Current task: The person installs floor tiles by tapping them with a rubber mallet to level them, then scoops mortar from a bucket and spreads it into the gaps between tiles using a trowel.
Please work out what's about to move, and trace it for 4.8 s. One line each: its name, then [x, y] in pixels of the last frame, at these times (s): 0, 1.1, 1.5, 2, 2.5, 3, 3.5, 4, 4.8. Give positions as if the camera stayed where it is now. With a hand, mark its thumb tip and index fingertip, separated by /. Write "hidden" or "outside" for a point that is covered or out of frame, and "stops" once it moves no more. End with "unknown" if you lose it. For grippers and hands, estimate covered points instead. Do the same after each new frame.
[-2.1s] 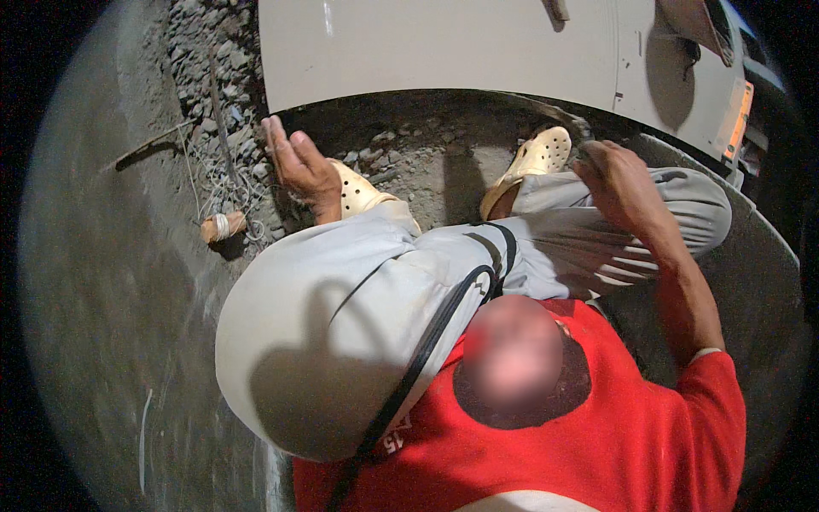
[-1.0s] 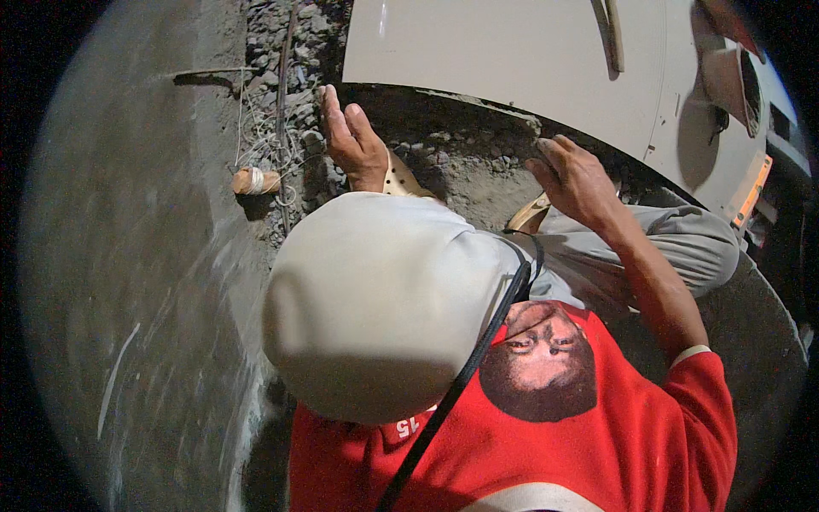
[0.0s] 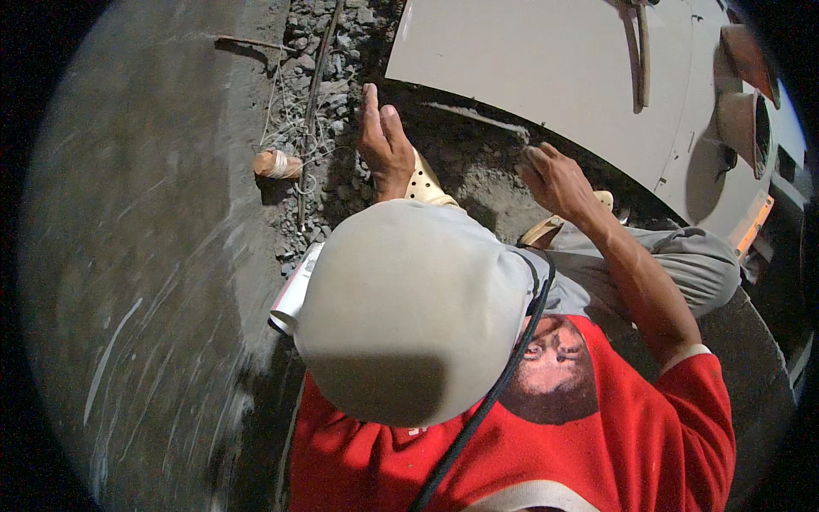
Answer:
steel trowel with wooden handle: [518, 131] [518, 135] [527, 152] [536, 149] [552, 163] [538, 164] [626, 193] [648, 184] [558, 258]
left hand: [388, 107]/[372, 86] [377, 112]/[358, 90] [376, 112]/[358, 92] [374, 109]/[355, 88] [370, 107]/[351, 89] [356, 106]/[341, 89] [346, 25]/[346, 4] outside [501, 111]/[546, 126]
right hand: [522, 170]/[532, 162] [516, 178]/[530, 174] [517, 185]/[531, 188] [529, 185]/[541, 189] [547, 202]/[559, 204] [527, 192]/[539, 206] [627, 224]/[634, 232] [651, 211]/[660, 214] [543, 271]/[536, 269]

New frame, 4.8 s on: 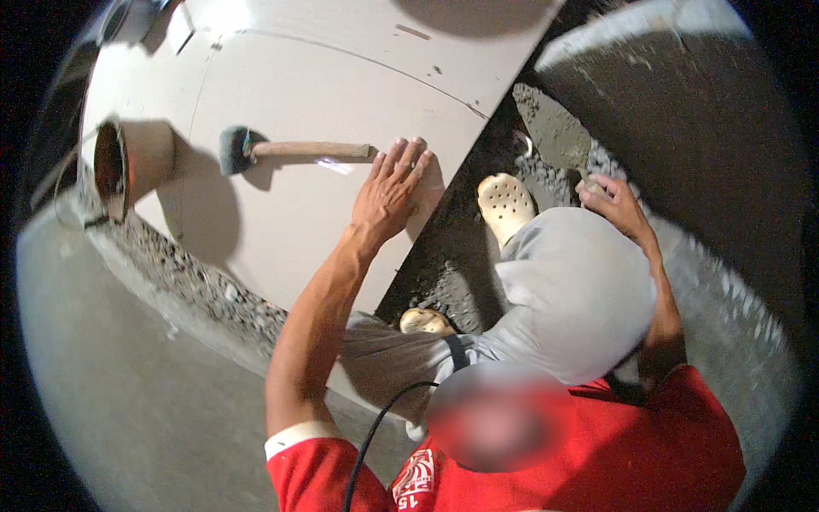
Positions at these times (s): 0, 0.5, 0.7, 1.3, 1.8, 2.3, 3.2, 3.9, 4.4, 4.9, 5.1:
steel trowel with wooden handle: [578, 164] [616, 197] [604, 177] [459, 230] [458, 219] [452, 210] [454, 183] [484, 197] [485, 194] [488, 172] [503, 164]
left hand: [409, 198]/[425, 154] [404, 189]/[424, 140] [402, 185]/[423, 137] [405, 191]/[424, 135] [403, 190]/[435, 137] [405, 197]/[435, 131] stops
right hand: [582, 196]/[583, 192] [603, 230]/[617, 209] [601, 224]/[617, 211] [475, 235]/[455, 246] [475, 222]/[454, 233] [468, 210]/[451, 224] [467, 181]/[454, 200] [499, 199]/[482, 213] [500, 193]/[481, 206] [501, 166]/[492, 184] [515, 162]/[503, 180]

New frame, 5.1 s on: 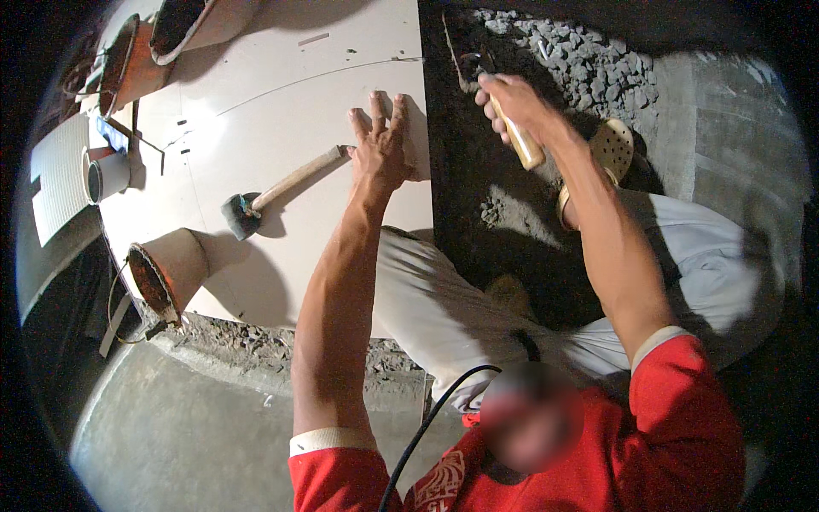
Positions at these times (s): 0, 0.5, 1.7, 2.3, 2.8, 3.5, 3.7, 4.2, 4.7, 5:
steel trowel with wooden handle: [470, 87] [447, 127] [447, 77] [458, 67] [474, 72] [472, 55] [451, 29] [447, 66] [450, 159] [481, 171]
right hand: [478, 78]/[482, 103] [453, 120]/[461, 143] [455, 68]/[456, 92] [468, 58]/[468, 81] [479, 62]/[485, 88] [479, 44]/[484, 69] [456, 23]/[461, 44] [453, 55]/[463, 80] [455, 151]/[463, 174] [488, 162]/[488, 186]

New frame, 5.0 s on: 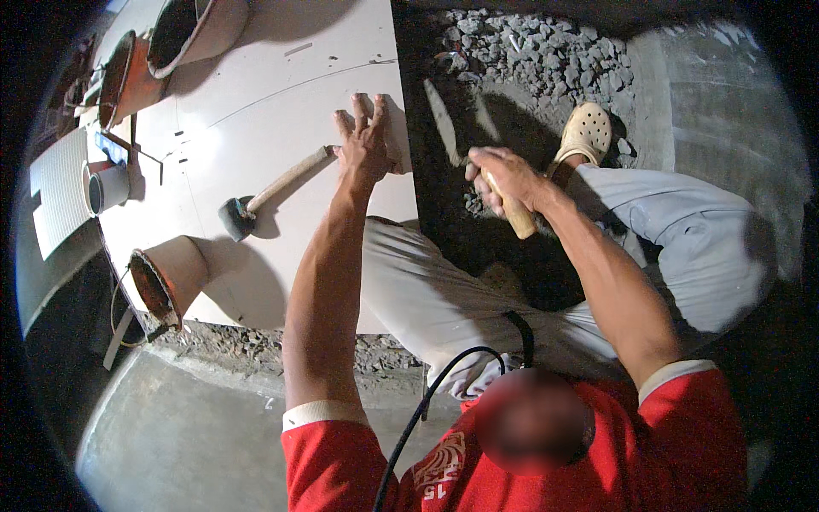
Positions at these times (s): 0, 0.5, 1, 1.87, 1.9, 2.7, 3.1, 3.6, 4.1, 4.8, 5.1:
steel trowel with wooden handle: [461, 161] [440, 156] [464, 159] [443, 144] [445, 149] [455, 184] [428, 181] [440, 197] [447, 202] [445, 180] [450, 163]
right hand: [466, 151]/[469, 176] [445, 146]/[456, 168] [470, 149]/[477, 174] [448, 130]/[457, 153] [450, 138]/[460, 161] [457, 169]/[462, 197] [434, 172]/[436, 198] [450, 194]/[451, 218] [461, 204]/[457, 223] [456, 182]/[453, 201] [454, 165]/[454, 167]

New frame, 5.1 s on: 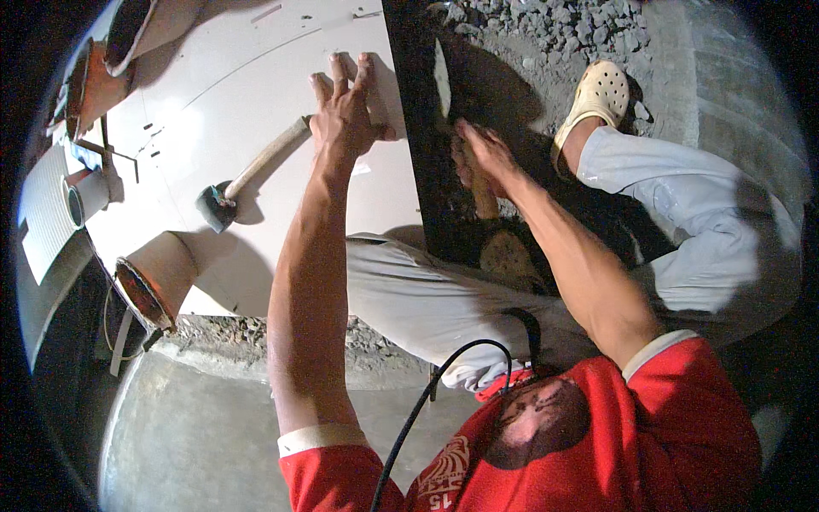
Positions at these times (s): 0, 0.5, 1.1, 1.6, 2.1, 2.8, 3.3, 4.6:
steel trowel with wooden handle: [449, 125] [428, 127] [428, 106] [428, 96] [450, 143] [527, 31] [505, 74] [437, 111]
right hand: [454, 128]/[454, 129] [438, 118]/[444, 145] [435, 98]/[442, 124] [442, 83]/[448, 107] [461, 152]/[458, 152] [516, 47]/[517, 54] [565, 81]/[559, 61] [464, 99]/[454, 84]

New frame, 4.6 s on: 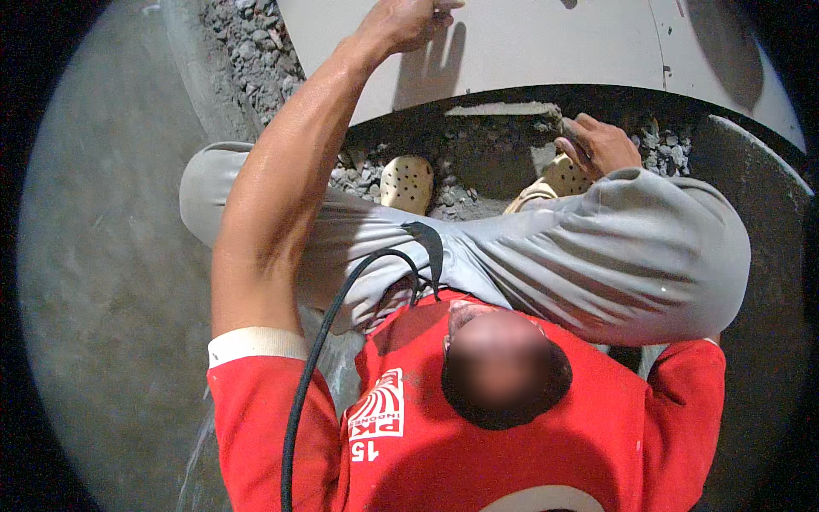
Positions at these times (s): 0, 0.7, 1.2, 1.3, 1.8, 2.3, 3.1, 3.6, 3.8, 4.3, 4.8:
steel trowel with wooden handle: [550, 115] [620, 118] [554, 130] [571, 121] outside outside [374, 109] [399, 115] [399, 110] [429, 100] [385, 112]
left hand: [455, 11]/[455, 13] [447, 19]/[444, 30] [452, 48]/[455, 23] [456, 38]/[452, 12] [205, 16]/[225, 8] [411, 66]/[388, 45] [322, 123]/[324, 107] [363, 133]/[351, 107] [370, 130]/[359, 106] [385, 128]/[362, 98] [349, 120]/[340, 97]
right hand: [566, 143]/[576, 133] [611, 142]/[616, 131] [576, 170]/[568, 131] [585, 163]/[581, 133] [679, 18]/outside [445, 3]/outside [386, 124]/[404, 126] [414, 132]/[425, 132] [409, 125]/[420, 125] [436, 114]/[457, 115] [396, 125]/[413, 132]

